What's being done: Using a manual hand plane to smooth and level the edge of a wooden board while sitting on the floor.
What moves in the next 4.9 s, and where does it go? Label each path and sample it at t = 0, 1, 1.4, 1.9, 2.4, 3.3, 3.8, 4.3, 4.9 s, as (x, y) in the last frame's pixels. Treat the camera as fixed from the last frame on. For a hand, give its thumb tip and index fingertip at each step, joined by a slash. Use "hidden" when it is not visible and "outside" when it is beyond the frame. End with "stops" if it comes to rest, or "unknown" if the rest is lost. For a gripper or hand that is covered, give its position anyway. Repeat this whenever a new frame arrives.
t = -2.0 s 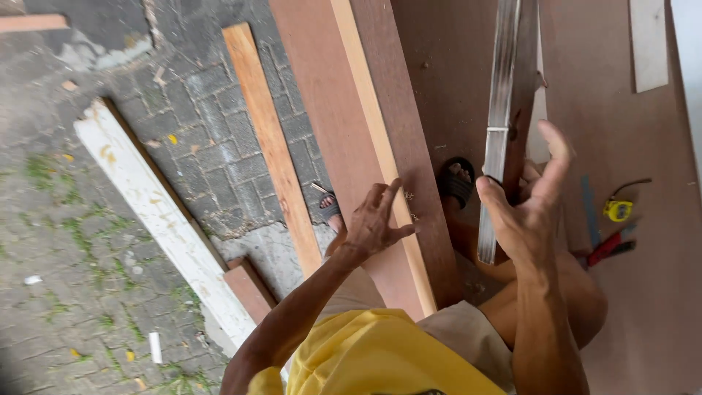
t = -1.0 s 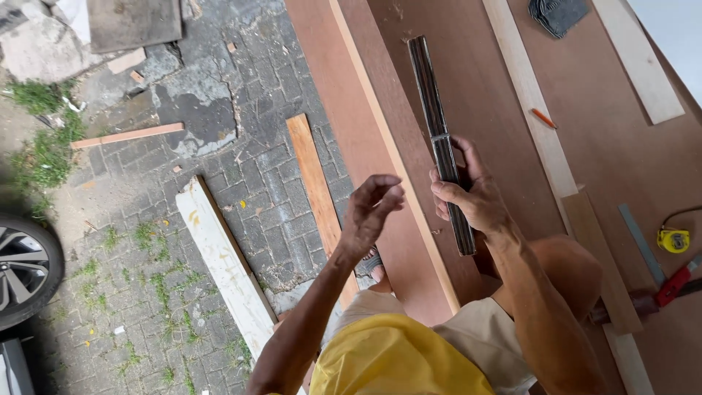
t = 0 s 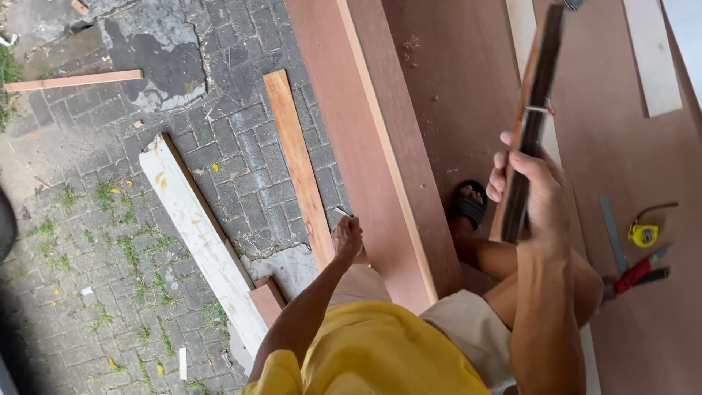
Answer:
long narrow wooden hand plane: (530, 121) (489, 176) (442, 210) (430, 206) (406, 115) (399, 112) (454, 264) (390, 92) (396, 95)
long board with light wood veneer: (397, 137) (377, 198) (352, 238) (353, 240) (349, 222) (343, 220) (337, 220) (346, 220) (346, 216)
left hand: (363, 219)/(362, 226) (427, 234)/(406, 204) (418, 275)/(405, 235) (423, 282)/(405, 224) (419, 281)/(403, 223) (414, 281)/(397, 229) (411, 282)/(397, 223) (415, 281)/(403, 221) (416, 280)/(405, 223)
right hand: (515, 155)/(505, 135) (464, 221)/(472, 208) (434, 240)/(457, 236) (423, 239)/(442, 232) (402, 150)/(420, 136) (399, 144)/(410, 138) (439, 293)/(463, 285) (386, 127)/(409, 100) (390, 130)/(418, 103)

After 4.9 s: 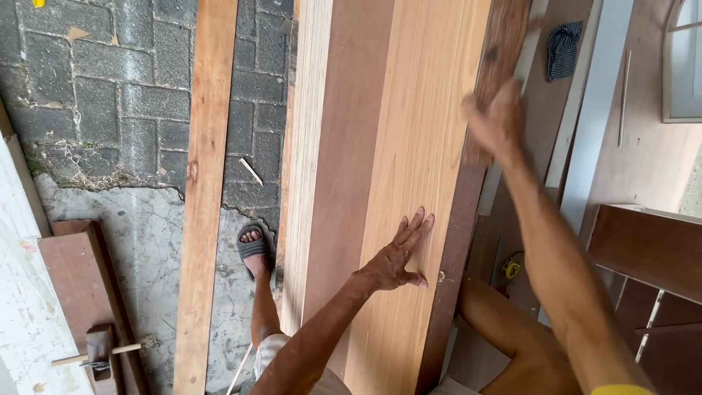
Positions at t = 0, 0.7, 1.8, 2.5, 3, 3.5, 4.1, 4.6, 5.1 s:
long narrow wooden hand plane: (498, 64) (473, 190) (447, 284) (461, 226) (429, 368) (480, 143) (442, 319) (453, 250) outside
long board with light wood veneer: (419, 187) (413, 171) (394, 274) (409, 289) (410, 282) (408, 256) (401, 259) (396, 268) outside
left hand: (431, 287)/(436, 217) (433, 286)/(439, 213) (420, 315)/(427, 252) (419, 310)/(428, 248) (420, 311)/(418, 250) (422, 309)/(421, 250) (418, 315)/(428, 253) (415, 310)/(427, 248) (397, 352)/(391, 305)
right hand: (467, 101)/(506, 88) (441, 220)/(482, 205) (426, 307)/(447, 298) (436, 260)/(455, 250) (406, 387)/(426, 389) (454, 168)/(478, 166) (417, 345)/(442, 326) (426, 283)/(453, 268) outside

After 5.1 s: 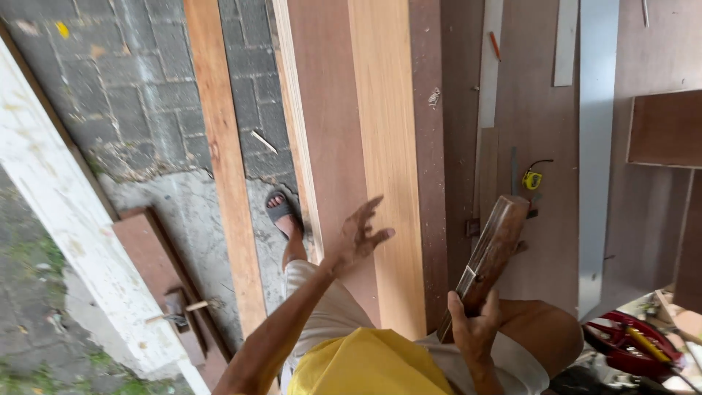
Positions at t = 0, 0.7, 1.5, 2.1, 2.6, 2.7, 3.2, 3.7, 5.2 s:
long narrow wooden hand plane: (485, 267) (392, 267) (324, 260) (468, 189) (501, 140) (503, 145) (471, 158) (493, 128) (566, 107)
long board with light wood veneer: (404, 154) (404, 154) (404, 154) (404, 154) (404, 154) (404, 154) (404, 154) (404, 154) (397, 101)
left hand: (393, 231)/(383, 196) (407, 297)/(389, 257) (303, 267)/(296, 259) (311, 211)/(316, 219) (497, 170)/(485, 136) (497, 175)/(488, 147) (452, 162)/(447, 163) (496, 151)/(474, 137) (430, 177)/(382, 135)
right hand: (450, 294)/(468, 292) (384, 312)/(405, 257) (322, 300)/(321, 256) (444, 237)/(469, 161) (479, 197)/(517, 129) (488, 203)/(526, 131) (463, 214)/(489, 142) (496, 163)/(487, 122) (524, 146)/(526, 117)

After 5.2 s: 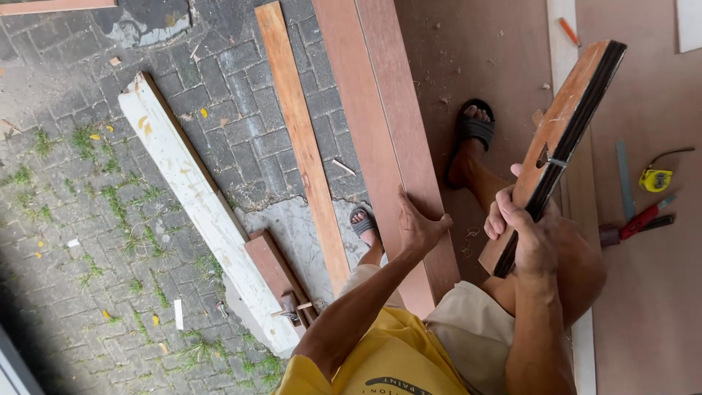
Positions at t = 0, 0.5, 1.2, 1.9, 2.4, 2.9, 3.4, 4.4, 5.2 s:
long narrow wooden hand plane: (552, 159) (551, 153) (545, 123) outside outside outside outside outside outside
long board with light wood veneer: (410, 148) (400, 145) (406, 111) outside outside outside outside outside outside
left hand: (448, 217)/(400, 181) (436, 220)/(388, 192) (434, 195)/(405, 178) (455, 148)/(415, 110) (443, 138)/(406, 102) outside outside outside outside
right hand: (503, 204)/(513, 169) (506, 203)/(511, 166) (518, 171)/(505, 148) (616, 30)/(602, 15) outside outside outside outside outside

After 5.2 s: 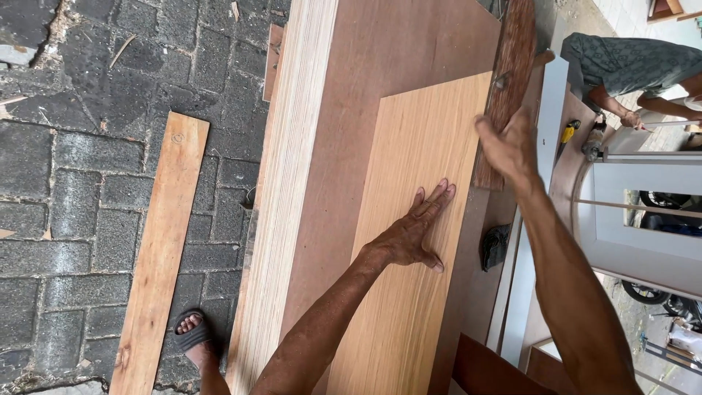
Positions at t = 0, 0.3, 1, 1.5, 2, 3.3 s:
long narrow wooden hand plane: (507, 88) (509, 73) (485, 187) (507, 83) (505, 111) (487, 193)
right hand: (475, 122)/(505, 119) (481, 110)/(507, 103) (458, 220)/(476, 220) (475, 118)/(501, 119) (478, 145)/(499, 140) (454, 219)/(475, 219)

